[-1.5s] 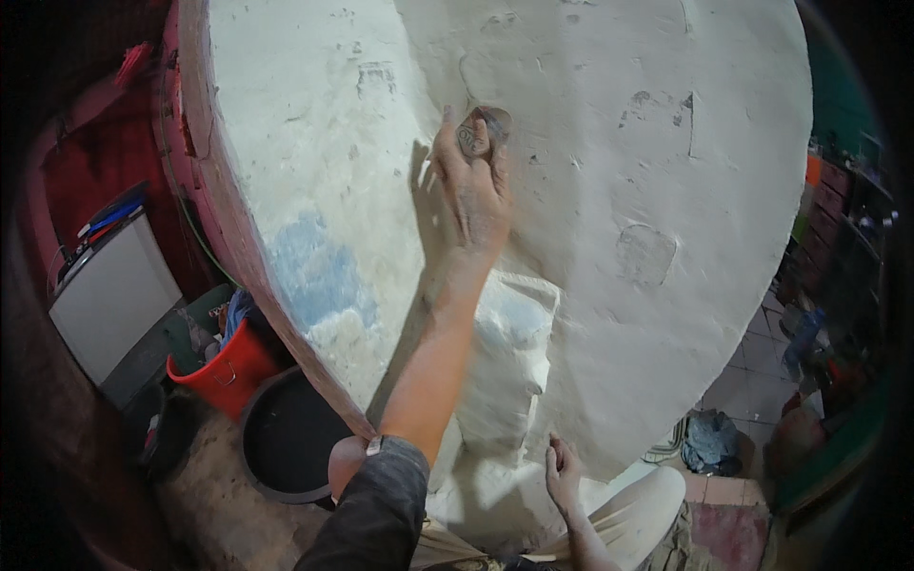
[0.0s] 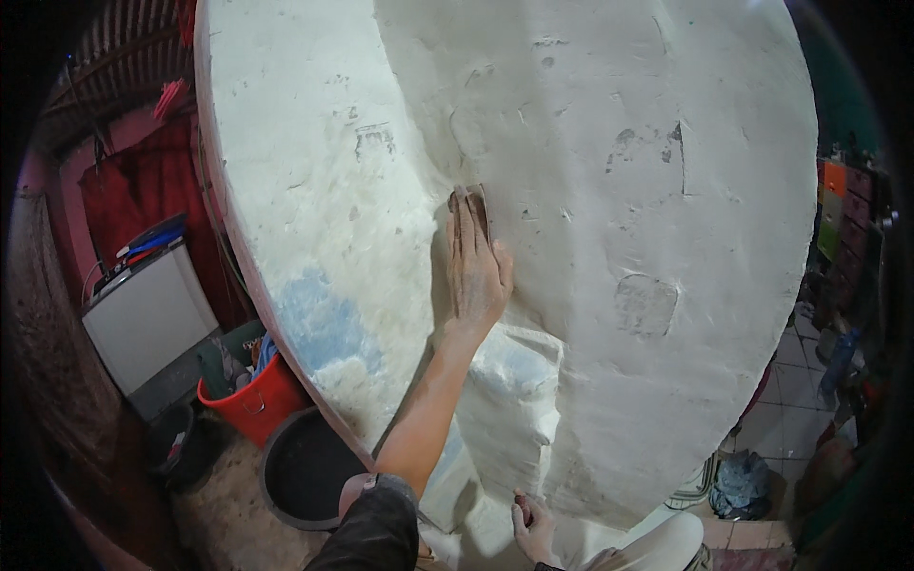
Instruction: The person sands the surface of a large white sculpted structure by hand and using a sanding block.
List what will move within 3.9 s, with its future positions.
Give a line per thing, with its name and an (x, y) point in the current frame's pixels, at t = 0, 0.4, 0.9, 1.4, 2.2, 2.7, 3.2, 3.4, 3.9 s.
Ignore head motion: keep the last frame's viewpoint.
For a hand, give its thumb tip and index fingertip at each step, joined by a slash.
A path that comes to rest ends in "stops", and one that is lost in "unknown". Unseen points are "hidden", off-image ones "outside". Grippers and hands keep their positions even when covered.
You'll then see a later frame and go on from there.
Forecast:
worn gray-brown sanding pad: (474, 213) (468, 187) (466, 192) (522, 177) (555, 174) (587, 171) (546, 188) (518, 109) (544, 154)
left hand: (497, 243)/(468, 198) (497, 197)/(455, 163) (495, 207)/(454, 180) (556, 200)/(523, 148) (576, 198)/(550, 144) (598, 186)/(580, 127) (563, 207)/(539, 155) (549, 130)/(512, 80) (568, 180)/(538, 128)
right hand: (516, 508)/(519, 495) (513, 510)/(516, 499) (512, 510)/(517, 498) (509, 510)/(518, 498) (513, 511)/(516, 501) (489, 533)/(494, 519) (479, 538)/(480, 535) (479, 546)/(478, 543) (478, 545)/(481, 529)

